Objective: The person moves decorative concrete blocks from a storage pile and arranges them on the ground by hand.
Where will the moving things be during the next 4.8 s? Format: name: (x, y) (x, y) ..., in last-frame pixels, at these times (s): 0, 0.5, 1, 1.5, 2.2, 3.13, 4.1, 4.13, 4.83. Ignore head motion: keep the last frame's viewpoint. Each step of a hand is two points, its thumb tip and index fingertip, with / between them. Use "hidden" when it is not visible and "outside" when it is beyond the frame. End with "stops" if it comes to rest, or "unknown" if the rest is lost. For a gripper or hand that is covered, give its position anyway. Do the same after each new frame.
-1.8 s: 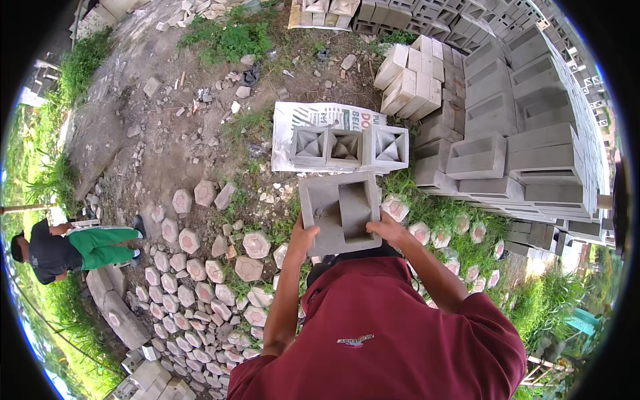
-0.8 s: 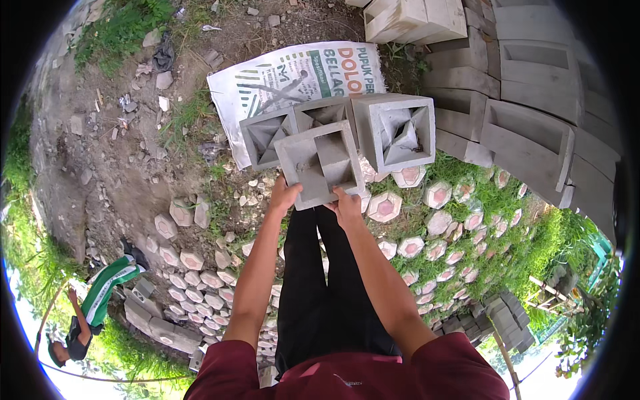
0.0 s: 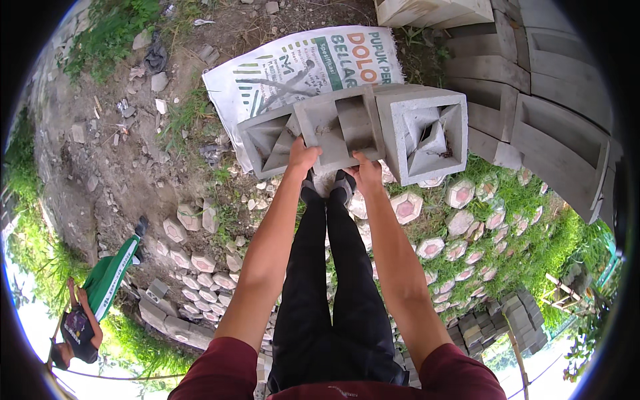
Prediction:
grey square concrete breeze block: (339, 128) (352, 124) (352, 124) (352, 124) (352, 124) hidden hidden hidden hidden
left hand: (321, 150)/(317, 140) (316, 160)/(311, 143) (352, 254)/(353, 236) (415, 365)/(421, 355) (406, 396)/(407, 393) (428, 385)/(428, 382) (432, 392)/(431, 390) (433, 392)/(432, 390) (441, 389)/(440, 387)
right hand: (356, 153)/(358, 150) (356, 164)/(354, 165) (440, 308)/(436, 302) (412, 375)/(411, 370) (380, 399)/(379, 395) (406, 390)/(405, 387) (412, 394)/(412, 393) (413, 395)/(412, 393) (419, 395)/(419, 394)

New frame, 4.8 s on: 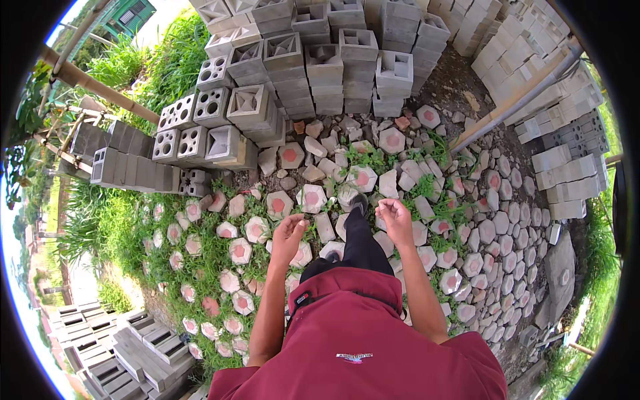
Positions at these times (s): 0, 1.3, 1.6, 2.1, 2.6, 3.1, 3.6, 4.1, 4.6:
dark grey square concrete breeze block: (358, 44) (358, 44) (357, 50) (352, 49) (359, 89) (389, 167) (433, 224) (447, 271) (436, 326)
left hand: (302, 221)/(304, 215) (338, 44)/(328, 48) (347, 47)/(335, 49) (338, 52)/(337, 49) (340, 86)/(340, 76) (369, 153)/(379, 143) (436, 188)/(435, 188) (470, 232)/(464, 238) (466, 309)/(467, 306)
right hand: (381, 204)/(379, 203) (367, 43)/(380, 41) (370, 49)/(380, 50) (368, 49)/(375, 51) (373, 99)/(383, 99) (392, 186)/(409, 191) (437, 249)/(441, 262) (441, 306)/(432, 312) (410, 334)/(401, 354)

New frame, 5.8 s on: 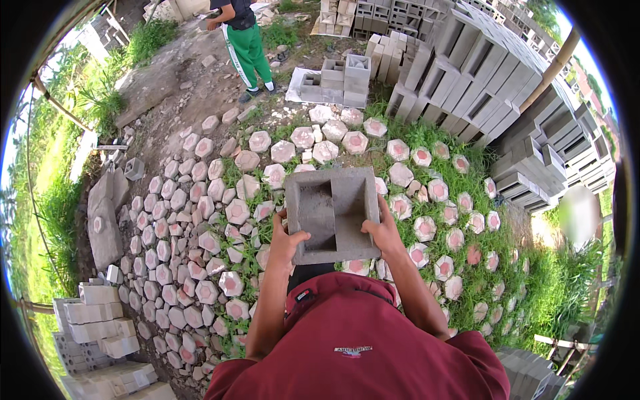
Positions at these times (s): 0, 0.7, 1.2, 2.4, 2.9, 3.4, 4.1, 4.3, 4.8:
dark grey square concrete breeze block: (333, 215) (329, 88) (326, 61) (321, 52) (331, 62) (331, 63) (332, 58) (333, 64) (334, 64)
left hand: (307, 234)/(291, 211) (310, 103)/(302, 96) (311, 70)/(303, 69) (308, 60)/(305, 61) (319, 69)/(318, 67) stops
right hand: (364, 225)/(375, 195) (350, 96)/(363, 89) (341, 71)/(349, 71) (332, 62)/(342, 61) (341, 70)/(348, 68) (340, 71)/(347, 69) (336, 63)/(342, 61) (334, 73)/(335, 82) (336, 73)/(338, 79)

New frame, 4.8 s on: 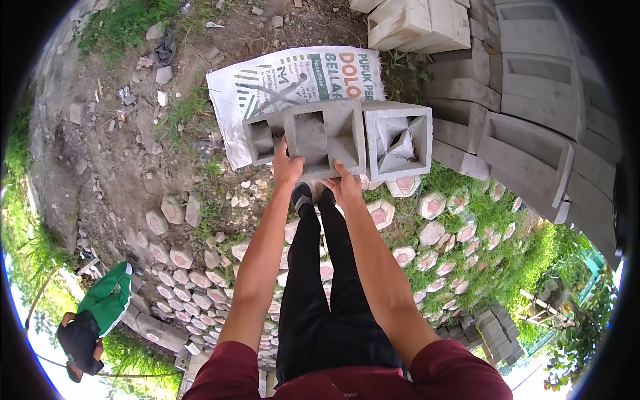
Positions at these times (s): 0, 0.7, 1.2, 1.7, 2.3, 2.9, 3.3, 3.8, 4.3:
left hand: (300, 158)/(289, 136) (299, 191)/(292, 177) (348, 254)/(347, 249) (415, 338)/(417, 336) (412, 374)/(411, 372) (422, 387)/(419, 386) (412, 386)/(410, 385) (407, 395)/(405, 395) (408, 398)/(406, 398)
right hand: (337, 163)/(341, 158) (359, 205)/(362, 208) (405, 288)/(401, 286) (421, 364)/(414, 360) (382, 386)/(380, 384) (391, 399)/(391, 396) stops

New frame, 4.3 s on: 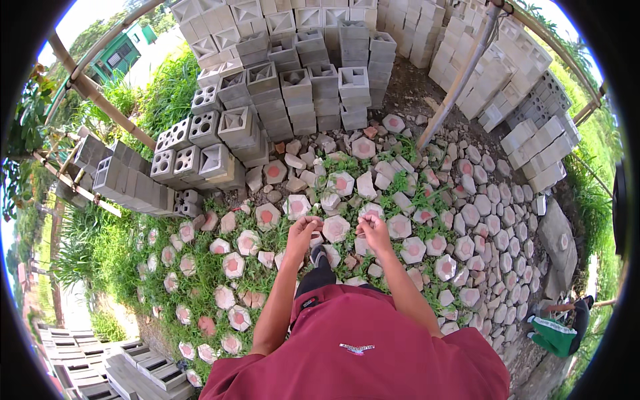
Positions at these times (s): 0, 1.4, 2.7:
left hand: (313, 221)/(317, 219) (335, 90)/(332, 94) (341, 90)/(337, 89)
right hand: (360, 218)/(360, 218) (364, 86)/(375, 85) (366, 98)/(370, 95)

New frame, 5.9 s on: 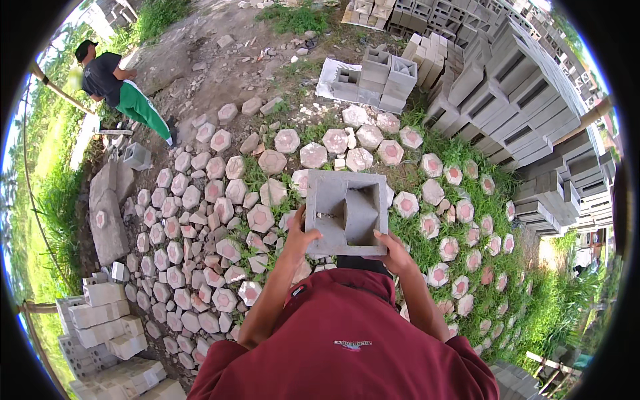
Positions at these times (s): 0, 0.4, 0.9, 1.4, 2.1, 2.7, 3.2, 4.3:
light grey square concrete breeze block: (346, 213) (348, 127) (348, 69) (339, 59) (343, 73) stops
left hand: (320, 235)/(307, 207) (328, 140)/(314, 126) (331, 78)/(327, 75) (322, 66)/(318, 64) (332, 78)/(330, 76) (336, 79)/(336, 76) (335, 70)/(333, 67) (433, 95)/(438, 98)
right hand: (375, 240)/(373, 228) (371, 152)/(372, 150) (367, 86)/(369, 88) (350, 73)/(354, 78) (353, 84)/(359, 86) (356, 84)/(361, 85) (349, 77)/(353, 77) (422, 124)/(424, 128)

